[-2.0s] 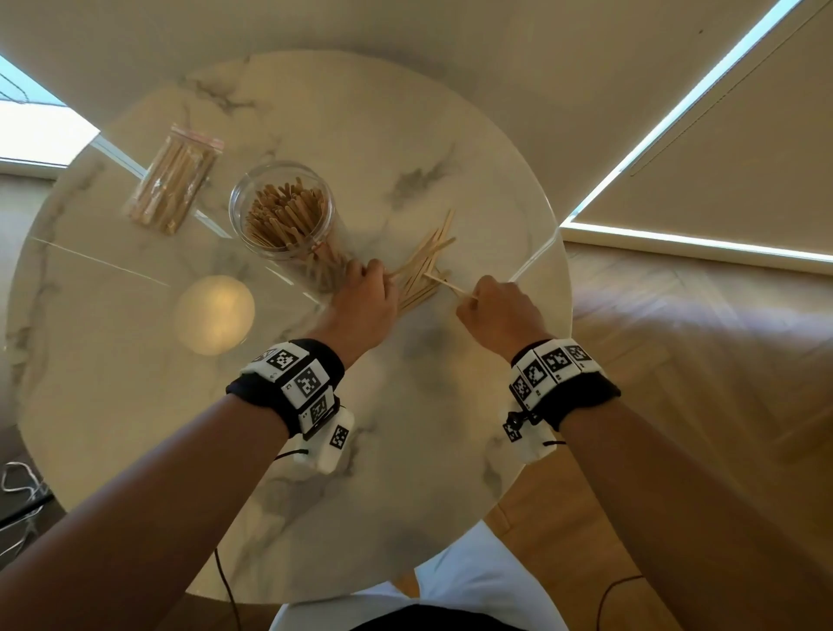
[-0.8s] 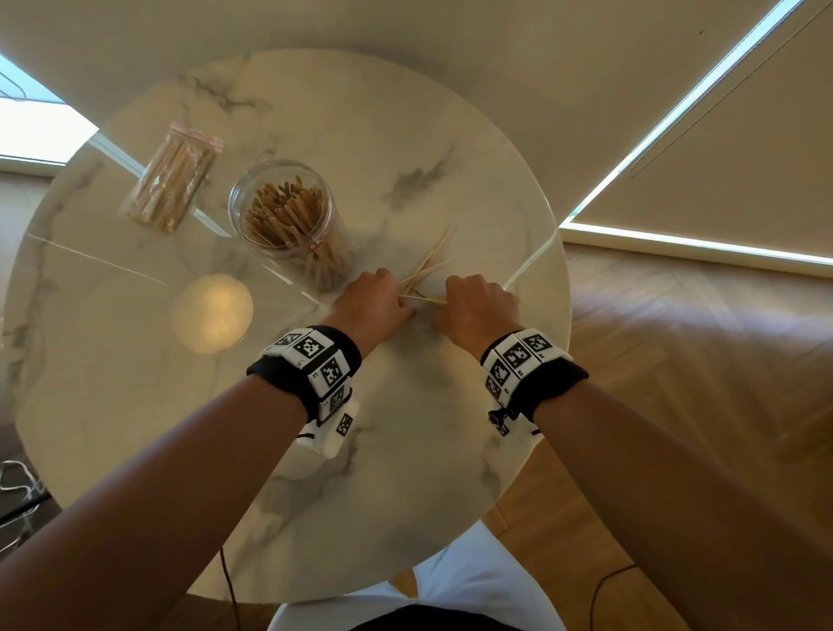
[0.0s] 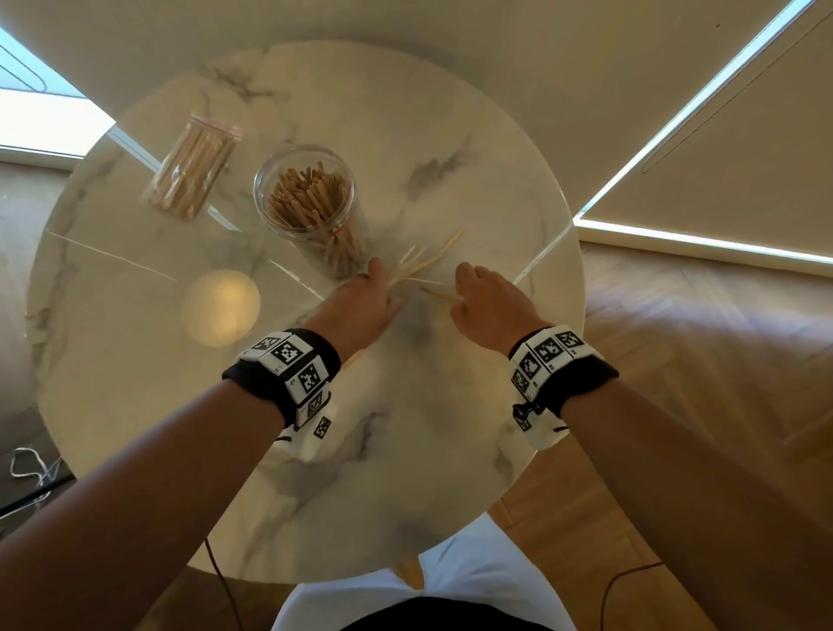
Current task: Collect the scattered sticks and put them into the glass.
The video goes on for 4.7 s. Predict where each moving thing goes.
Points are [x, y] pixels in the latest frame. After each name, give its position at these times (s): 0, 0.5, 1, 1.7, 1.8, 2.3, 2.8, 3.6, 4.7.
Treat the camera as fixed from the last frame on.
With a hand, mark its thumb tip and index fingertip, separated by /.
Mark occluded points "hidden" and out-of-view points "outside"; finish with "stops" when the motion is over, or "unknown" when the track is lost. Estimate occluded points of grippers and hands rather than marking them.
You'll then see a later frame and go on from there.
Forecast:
small bunch of wooden sticks: [411, 267] [400, 277] [395, 286] [356, 276] [362, 279] [366, 293] [319, 283] [313, 332] [280, 355]
few thin wooden sticks: [441, 291] [437, 296] [447, 278] [426, 244] [422, 250] [417, 266] [379, 312] hidden hidden
left hand: [404, 295]/[377, 279] [396, 308]/[374, 309] [381, 312]/[362, 315] [352, 296]/[345, 289] [358, 297]/[349, 285] [354, 308]/[344, 304] [308, 320]/[297, 327] [273, 357]/[265, 370] [143, 319]/[219, 295]
right hand: [462, 305]/[463, 291] [453, 308]/[463, 297] [459, 285]/[467, 280] [437, 272]/[443, 275] [435, 276]/[443, 280] [423, 290]/[430, 303] [370, 326]/[364, 332] [321, 304]/[305, 324] [277, 313]/[265, 350]

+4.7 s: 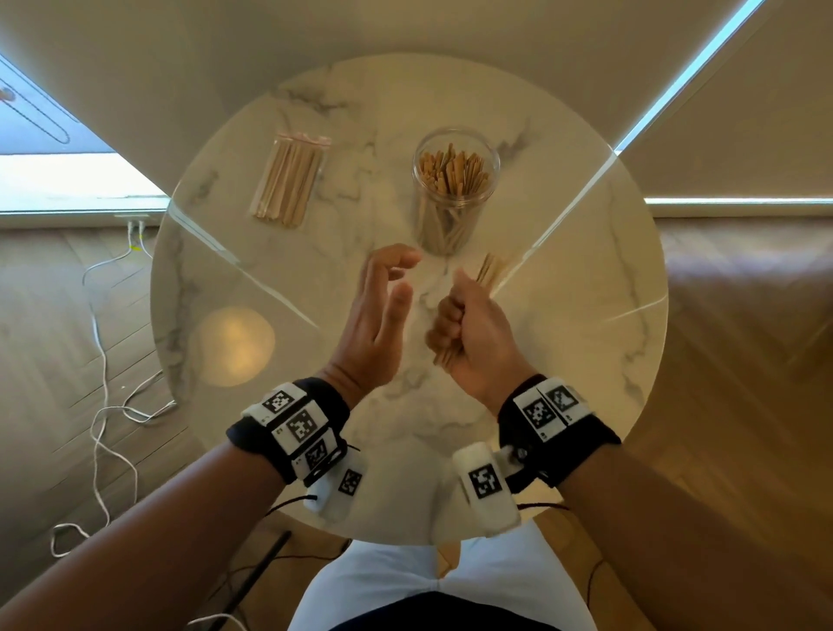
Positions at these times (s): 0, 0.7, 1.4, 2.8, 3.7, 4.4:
small bunch of wooden sticks: [471, 307] [429, 334] [455, 324] [498, 315] [494, 99] [456, 166]
left hand: [402, 274]/[415, 261] [406, 240]/[458, 274] [358, 268]/[403, 242] [477, 282]/[482, 265] [454, 202]/[428, 140] [451, 202]/[428, 140]
right hand: [456, 274]/[464, 303] [397, 332]/[412, 347] [433, 280]/[447, 299] [473, 327]/[471, 323] [479, 96]/[474, 98] [447, 159]/[442, 140]

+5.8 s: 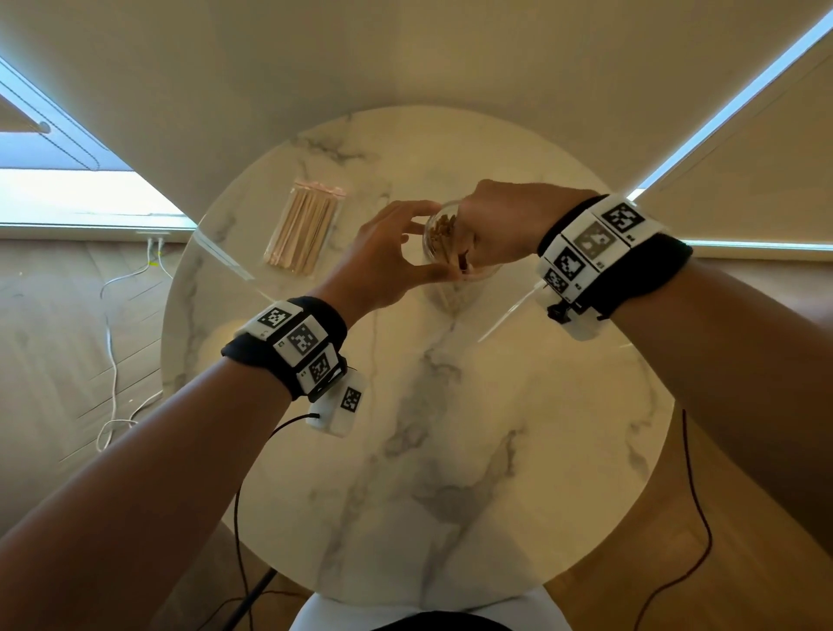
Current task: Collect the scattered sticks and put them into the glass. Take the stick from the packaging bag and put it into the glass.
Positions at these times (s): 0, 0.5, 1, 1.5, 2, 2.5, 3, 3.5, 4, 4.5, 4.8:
clear plastic zip bag: [303, 228] [303, 228] [303, 228] [303, 228] [303, 228] [306, 225] [328, 316] [378, 424] [411, 431] [406, 422] [398, 434]
thick bundle of wooden sticks: [302, 230] [302, 230] [302, 230] [302, 230] [302, 230] [307, 228] [326, 319] [378, 429] [410, 437] hidden hidden
left hand: [454, 279]/[438, 214] [456, 277]/[438, 212] [456, 279]/[437, 213] [399, 314]/[386, 277] [331, 326]/[326, 309] [306, 258]/[279, 220] [305, 333]/[304, 320] [374, 359]/[376, 343] [408, 408]/[407, 389] [404, 387]/[389, 404] [395, 397]/[393, 404]
right hand: [463, 256]/[464, 253] [468, 222]/[459, 220] [469, 253]/[448, 270] [445, 305]/[430, 299] [407, 420]/[396, 417] [363, 390]/[358, 379] [331, 312]/[344, 321] [385, 407]/[387, 400] [438, 424]/[430, 412] [413, 420]/[411, 420] [398, 437]/[400, 430]

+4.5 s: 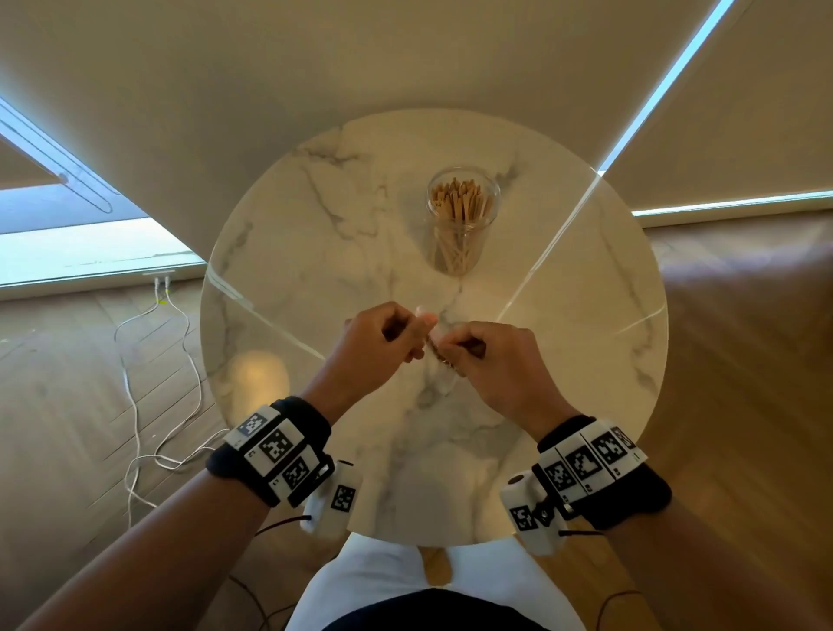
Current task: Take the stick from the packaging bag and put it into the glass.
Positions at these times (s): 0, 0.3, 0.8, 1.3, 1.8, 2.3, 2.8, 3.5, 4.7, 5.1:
clear plastic zip bag: [437, 349] [430, 362] [427, 360] [429, 374] [432, 374] [432, 362] [444, 358] [469, 349] [472, 334] [469, 330]
thick bundle of wooden sticks: hidden hidden hidden hidden [432, 374] [427, 372] [438, 359] [468, 350] [478, 331] [476, 328]
left hand: [432, 315]/[420, 337] [425, 329]/[422, 340] [421, 351]/[419, 339] [421, 360]/[417, 350] [419, 368]/[426, 357] [439, 419]/[428, 338] [446, 387]/[424, 367] [448, 397]/[451, 347] [439, 379]/[435, 349] [433, 372]/[423, 347]
right hand: [443, 346]/[441, 347] [432, 363]/[433, 358] [425, 361]/[432, 369] [429, 370]/[438, 378] [455, 356]/[474, 358] [465, 334]/[482, 346] [482, 338]/[492, 344] [507, 318]/[487, 310] [524, 301]/[520, 292] [519, 282]/[510, 283]

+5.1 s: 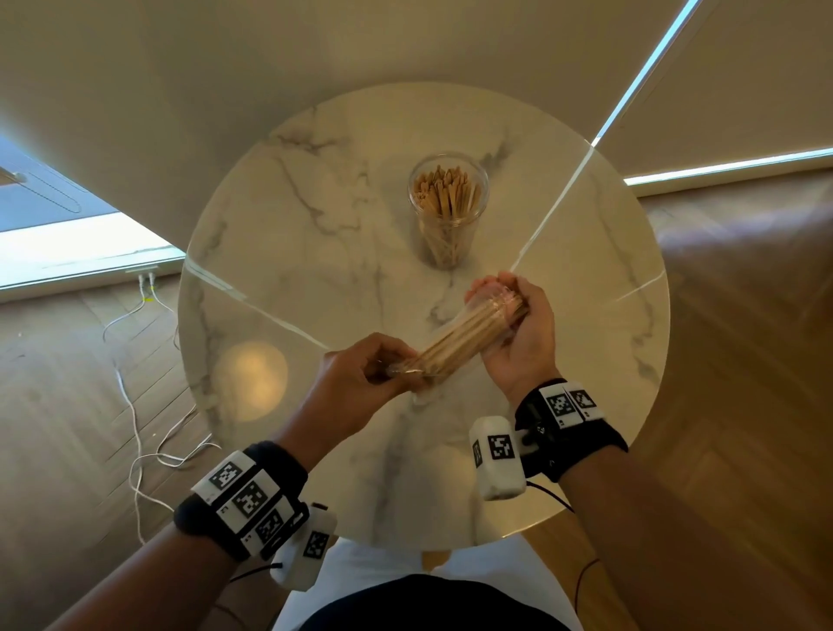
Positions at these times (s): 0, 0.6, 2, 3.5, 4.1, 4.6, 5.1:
clear plastic zip bag: [458, 341] [444, 343] [434, 366] [383, 361] [367, 349] stops
thick bundle of wooden sticks: [466, 338] [452, 341] [448, 356] [498, 331] [436, 341] [437, 348] [442, 364]
left hand: [422, 385]/[411, 358] [386, 354]/[390, 341] [434, 398]/[419, 357] [379, 358]/[369, 355] [372, 326]/[389, 298] [364, 315]/[391, 281] [404, 291]/[454, 288]
right hand: [511, 280]/[501, 284] [509, 299]/[498, 298] [487, 288]/[477, 314] [497, 272]/[507, 305] [428, 284]/[438, 313] [408, 304]/[425, 324] [399, 335]/[413, 350]

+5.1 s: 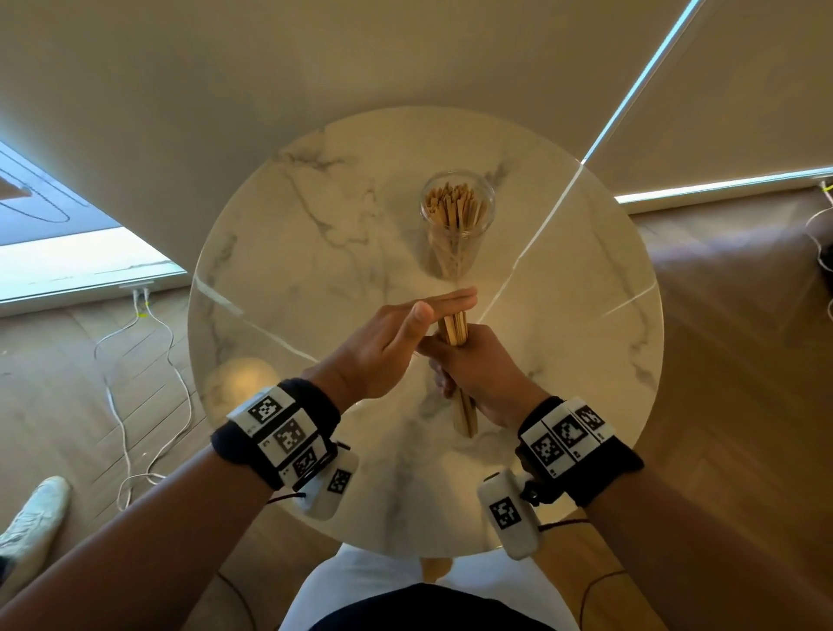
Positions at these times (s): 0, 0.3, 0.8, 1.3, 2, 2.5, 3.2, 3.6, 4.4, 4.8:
thick bundle of wooden sticks: [458, 367] [475, 325] [449, 323] [463, 294] [504, 151] [502, 174] [482, 274] [483, 294] [480, 309] [479, 304]
single wooden stick: hidden hidden hidden hidden [413, 195] [416, 200] [452, 283] hidden hidden hidden
single wooden stick: hidden hidden hidden hidden [410, 205] [416, 283] [410, 302] [407, 310] [432, 317] [454, 309]
left hand: [429, 294]/[470, 294] [432, 323]/[438, 302] [445, 371]/[433, 380] [442, 334]/[446, 332] [444, 209]/[426, 186] [411, 216]/[401, 205] [460, 273]/[444, 267] [408, 293]/[392, 294] [437, 310]/[428, 292] [466, 310]/[443, 299]
right hand: [416, 340]/[430, 354] [447, 281]/[465, 307] [414, 300]/[426, 322] [442, 295]/[444, 293] [486, 151]/[492, 149] [483, 167]/[488, 170] [472, 242]/[463, 264] [469, 269]/[461, 288] [467, 283]/[469, 289] [469, 271]/[466, 286]

